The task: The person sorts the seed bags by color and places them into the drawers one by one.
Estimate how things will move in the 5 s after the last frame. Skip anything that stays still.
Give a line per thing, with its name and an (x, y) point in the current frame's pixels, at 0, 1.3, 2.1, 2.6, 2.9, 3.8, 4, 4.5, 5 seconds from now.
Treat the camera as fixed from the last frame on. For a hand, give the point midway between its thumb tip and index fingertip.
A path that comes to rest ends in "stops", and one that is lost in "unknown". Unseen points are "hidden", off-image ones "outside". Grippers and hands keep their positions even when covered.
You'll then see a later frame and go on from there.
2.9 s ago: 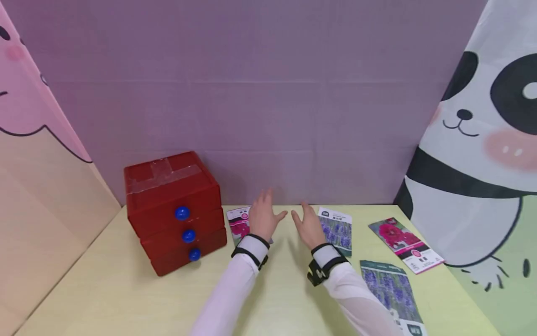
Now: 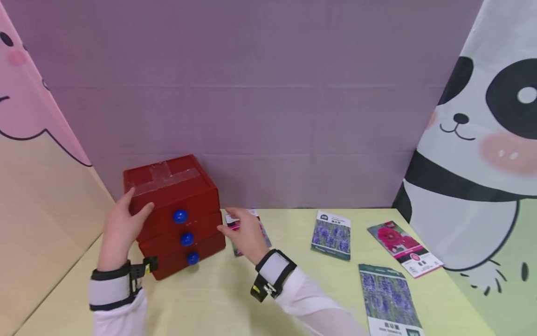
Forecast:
red drawer with blue knob: (176, 212) (176, 212) (176, 212) (176, 212) (177, 213) (179, 220) (180, 222) (180, 227) (182, 231)
left hand: (143, 195) (140, 197) (138, 196) (135, 201) (138, 206) (139, 209) stops
right hand: (223, 217) (184, 213) (180, 216) (181, 217) (181, 219) (185, 229) (186, 232) (187, 241) (189, 248)

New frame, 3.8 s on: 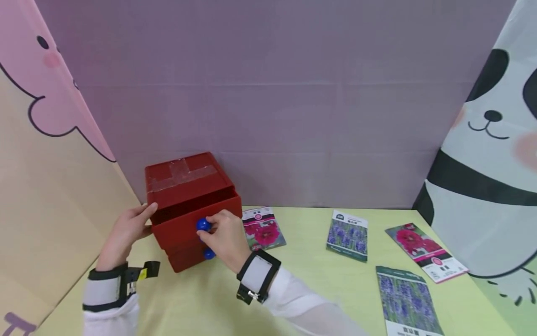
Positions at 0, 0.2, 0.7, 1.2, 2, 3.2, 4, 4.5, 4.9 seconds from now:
red drawer with blue knob: (196, 217) (197, 218) (198, 224) (200, 228) (202, 234) (204, 240) (198, 232) stops
left hand: (160, 205) (160, 205) (160, 206) (157, 207) (158, 207) (157, 208) (146, 207) (152, 196) (177, 196)
right hand: (202, 225) (203, 228) (205, 237) (206, 244) (210, 255) (213, 262) (222, 247) (251, 221) (274, 210)

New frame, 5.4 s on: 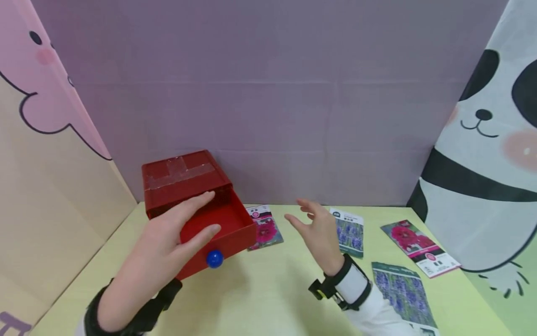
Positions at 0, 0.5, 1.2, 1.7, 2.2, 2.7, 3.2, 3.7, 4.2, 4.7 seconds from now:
left hand: (219, 212) (258, 240) (282, 268) (295, 268) (309, 255) (312, 239) (313, 231) (316, 232) (318, 233) (320, 236)
right hand: (292, 208) (300, 215) (309, 230) (319, 233) (323, 232) (331, 227) (343, 223) (352, 225) (359, 232) (364, 240)

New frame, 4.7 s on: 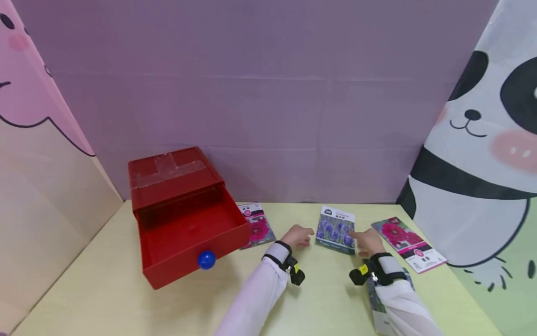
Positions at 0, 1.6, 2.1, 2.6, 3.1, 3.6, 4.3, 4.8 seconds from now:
purple lavender seed bag: (336, 230) (335, 229) (336, 223) (340, 212) (336, 201) (339, 189) (335, 182) (325, 184)
left hand: (312, 233) (319, 239) (319, 237) (324, 231) (323, 223) (322, 215) (316, 204) (311, 201)

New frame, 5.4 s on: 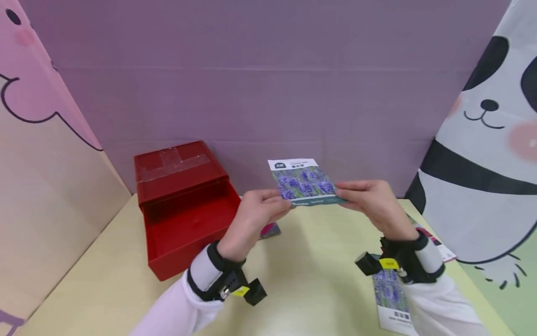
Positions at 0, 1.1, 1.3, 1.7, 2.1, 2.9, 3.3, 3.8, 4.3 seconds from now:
purple lavender seed bag: (304, 182) (262, 191) (256, 194) (243, 200) (230, 207) (213, 218) (210, 220) (208, 218) (202, 210)
left hand: (292, 197) (244, 209) (237, 213) (220, 219) (205, 226) (185, 233) (180, 235) (166, 225) (155, 212)
right hand: (338, 189) (293, 196) (287, 197) (272, 202) (259, 207) (241, 208) (237, 209) (235, 206) (230, 197)

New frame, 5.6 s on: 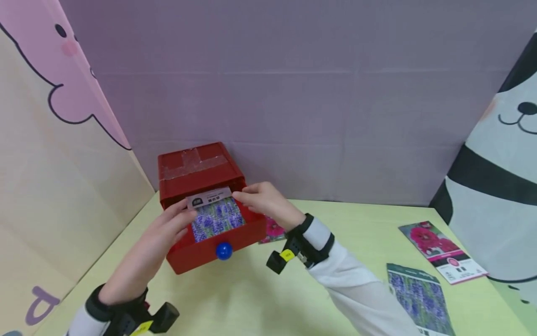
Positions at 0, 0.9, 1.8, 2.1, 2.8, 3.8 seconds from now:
left hand: (195, 205) (248, 205) (298, 217) (304, 224) (318, 233) (339, 251)
right hand: (240, 193) (275, 181) (324, 196) (334, 205) (358, 222) (392, 241)

